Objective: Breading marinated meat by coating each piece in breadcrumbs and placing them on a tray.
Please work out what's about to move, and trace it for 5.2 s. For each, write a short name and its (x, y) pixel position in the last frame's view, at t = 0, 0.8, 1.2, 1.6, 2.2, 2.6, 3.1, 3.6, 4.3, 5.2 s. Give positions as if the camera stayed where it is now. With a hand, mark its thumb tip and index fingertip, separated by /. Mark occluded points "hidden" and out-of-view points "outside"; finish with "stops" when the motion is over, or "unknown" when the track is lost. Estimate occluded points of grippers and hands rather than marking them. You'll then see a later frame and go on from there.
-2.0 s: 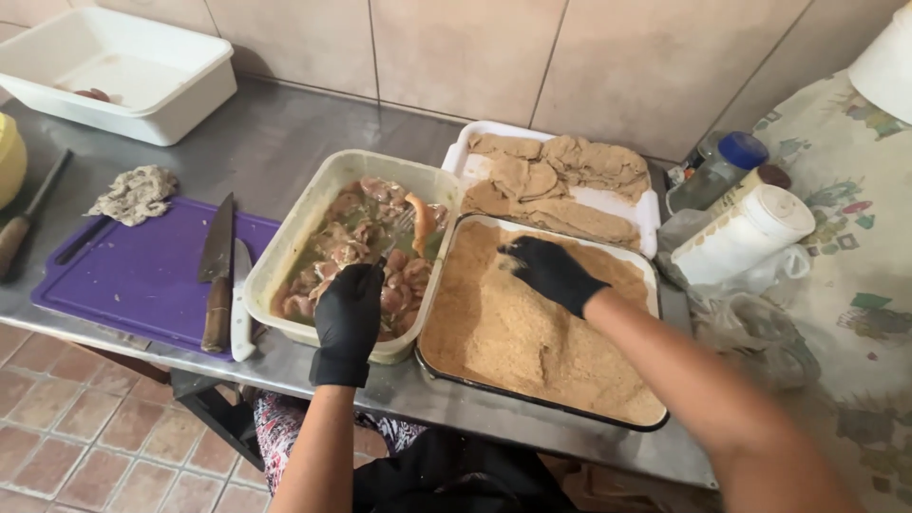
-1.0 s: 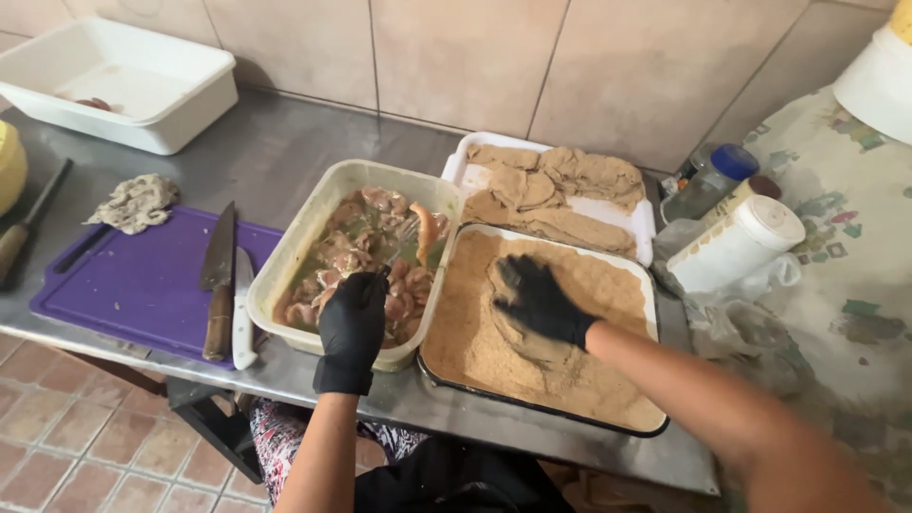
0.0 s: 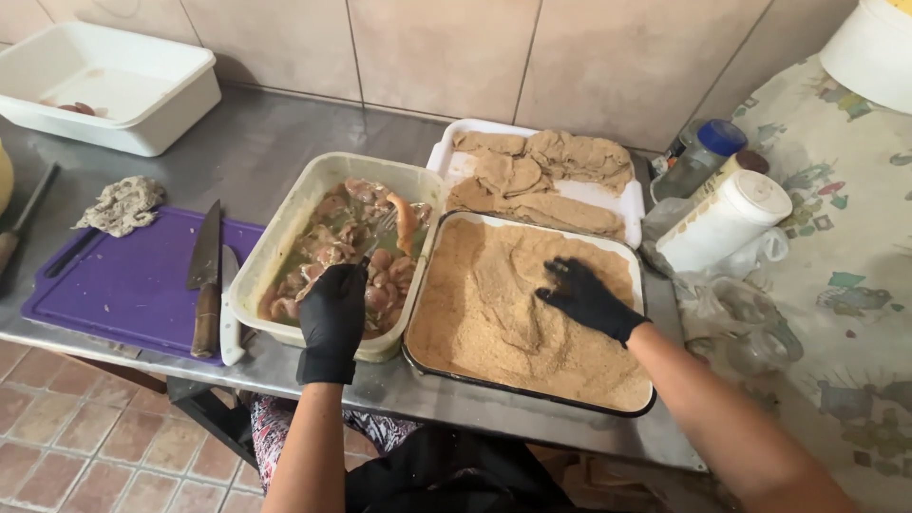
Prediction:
large breaded cutlet: (504, 296) (504, 296) (507, 303) (511, 317) (514, 297) (512, 271) (516, 297) (516, 297) (518, 305) (519, 305)
right hand: (533, 298)/(538, 269) (496, 269)/(495, 242) (471, 282)/(481, 245) (476, 303)/(480, 267) (501, 266)/(511, 237) (533, 290)/(529, 262) (563, 381)/(585, 307) (527, 302)/(526, 274) (480, 278)/(488, 243) (474, 275)/(486, 246)

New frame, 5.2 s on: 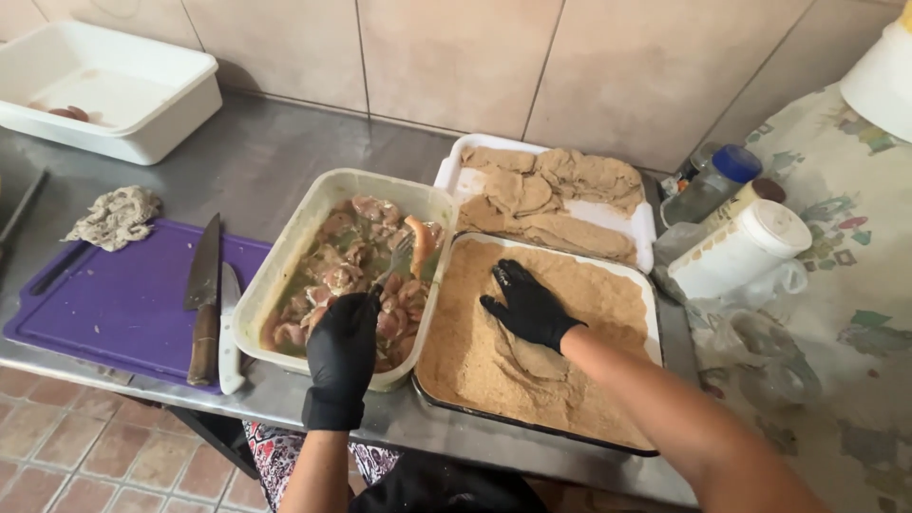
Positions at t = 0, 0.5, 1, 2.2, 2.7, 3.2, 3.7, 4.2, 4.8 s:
metal fork: (389, 269) (391, 272) (392, 267) (393, 258) (384, 261) (479, 274) (520, 359) (380, 264) (391, 264)
large breaded cutlet: (529, 332) (532, 326) (587, 287) (577, 233) stops
thin meat slice: (419, 244) (420, 246) (419, 248) (414, 240) (411, 235) (509, 264) (542, 357) (531, 327) (531, 327)
left hand: (379, 301)/(371, 299) (379, 303)/(372, 302) (380, 304)/(371, 302) (374, 295)/(376, 295) (374, 299)/(367, 295) (458, 299)/(452, 291) (485, 368)/(504, 353) (382, 291)/(379, 279) (373, 293)/(372, 282)
right hand: (484, 302)/(496, 270) (507, 295)/(513, 265) (606, 250)/(609, 222) (614, 235)/(627, 218) (477, 402)/(469, 360) (569, 328)/(576, 307) (538, 326)/(540, 298) (551, 306)/(548, 276) (532, 387)/(539, 319)

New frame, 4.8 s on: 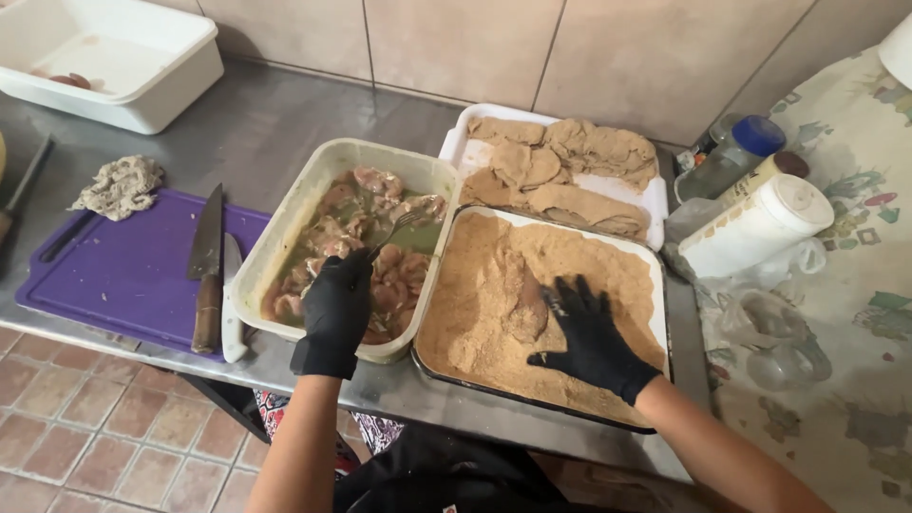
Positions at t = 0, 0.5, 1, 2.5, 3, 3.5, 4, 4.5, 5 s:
metal fork: (389, 235) (489, 281) (503, 271) (304, 264) (317, 250) (328, 237) (338, 226) (329, 197) (382, 226)
thin meat slice: (522, 298) (522, 299) (524, 299) (506, 314) hidden hidden hidden hidden hidden
plump marinated meat piece: hidden hidden hidden hidden hidden hidden (385, 236) (382, 205) (404, 238)
left hand: (370, 264)/(370, 253) (462, 300)/(480, 276) (474, 284)/(490, 265) (305, 283)/(296, 264) (346, 253)/(348, 253) (368, 229)/(371, 230) (329, 226)/(331, 238) (305, 211)/(312, 212) (367, 233)/(364, 243)
right hand: (530, 360)/(539, 293) (534, 354)/(554, 291) (535, 353)/(555, 291) (466, 313)/(470, 253) (477, 305)/(482, 249) stops

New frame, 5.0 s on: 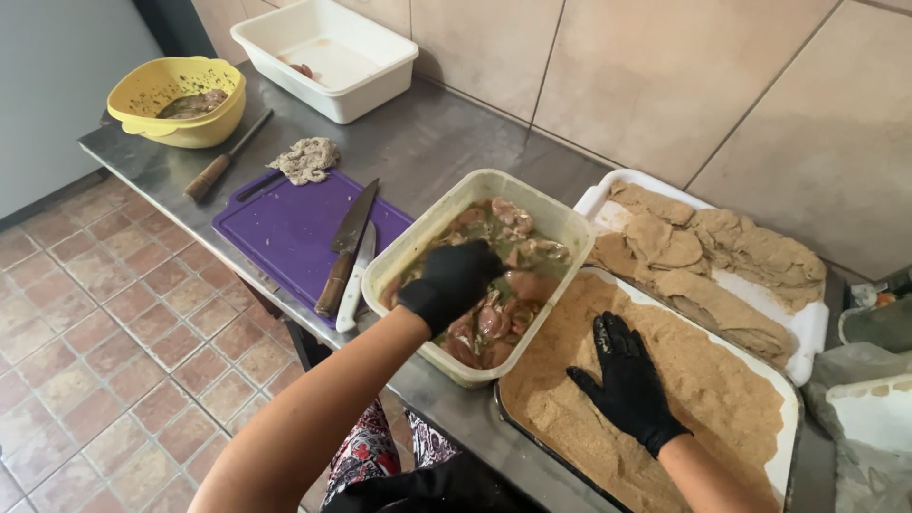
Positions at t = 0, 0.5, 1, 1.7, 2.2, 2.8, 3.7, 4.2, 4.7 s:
metal fork: (513, 266) (514, 251) (515, 235) (447, 235) (442, 210) (470, 227) (508, 249) (493, 261) (491, 267)
thin meat slice: hidden hidden hidden hidden hidden hidden (587, 400) (609, 384) (663, 343)
plump marinated meat piece: (530, 284) (537, 268) (544, 252) (494, 265) (482, 251) (505, 249) (538, 247) (524, 253) (527, 259)
left hand: (498, 268)/(491, 276) (521, 268)/(522, 273) (495, 240)/(503, 249) (423, 243)/(433, 243) (417, 206)/(419, 209) (495, 275)/(492, 277) (494, 269)/(488, 273) (471, 289)/(471, 295) (473, 293)/(468, 295)
right hand: (572, 369)/(596, 318) (571, 368)/(596, 317) (570, 370)/(595, 320) (548, 386)/(573, 325) (545, 387)/(572, 324) (544, 387)/(572, 324) (559, 376)/(577, 325) (591, 340)/(608, 327) (680, 369)/(695, 345)

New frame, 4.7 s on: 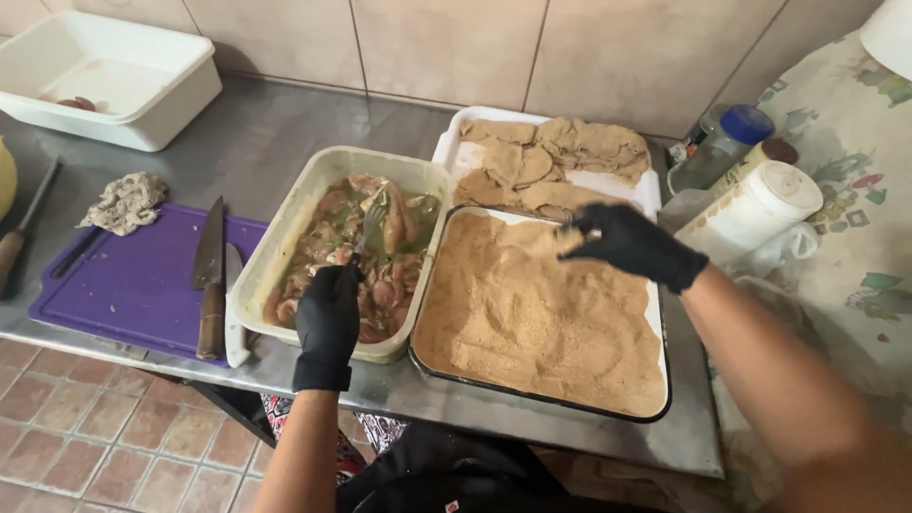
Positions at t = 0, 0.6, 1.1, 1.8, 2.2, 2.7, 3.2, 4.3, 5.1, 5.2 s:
thin meat slice: (539, 249) (539, 278) (539, 278) (549, 295) (551, 306) (539, 256) (521, 288) (520, 305) (537, 263) (535, 244)
right hand: (549, 264)/(555, 239) (456, 358)/(451, 324) (501, 281)/(500, 245) (515, 307)/(507, 263) (510, 282)/(531, 255) (551, 269)/(554, 234) (549, 371)/(559, 306) (468, 309)/(485, 257) (530, 254)/(539, 217) (537, 254)/(545, 221)

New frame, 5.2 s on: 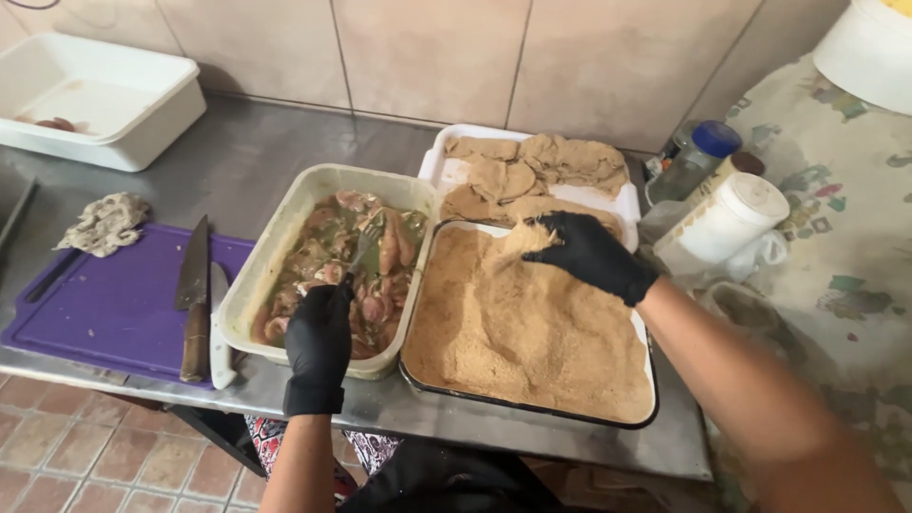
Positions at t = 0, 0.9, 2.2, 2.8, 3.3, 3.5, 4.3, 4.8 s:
metal fork: (358, 256) (360, 256) (356, 258) (357, 257) (357, 256) (359, 258) (356, 255) (334, 246)
thin meat slice: (519, 256) (518, 292) (518, 304) (512, 274) (523, 284) (523, 284) (524, 290) hidden
plump marinated meat piece: (392, 241) (393, 240) (390, 242) (391, 243) (390, 240) (393, 243) (389, 236) (358, 224)
right hand: (521, 267)/(528, 234) (495, 259)/(501, 234) (486, 279)/(499, 260) (536, 306)/(534, 282) (442, 370)/(434, 338) (482, 341)/(478, 320) (500, 310)/(501, 260) (398, 259)/(393, 216)

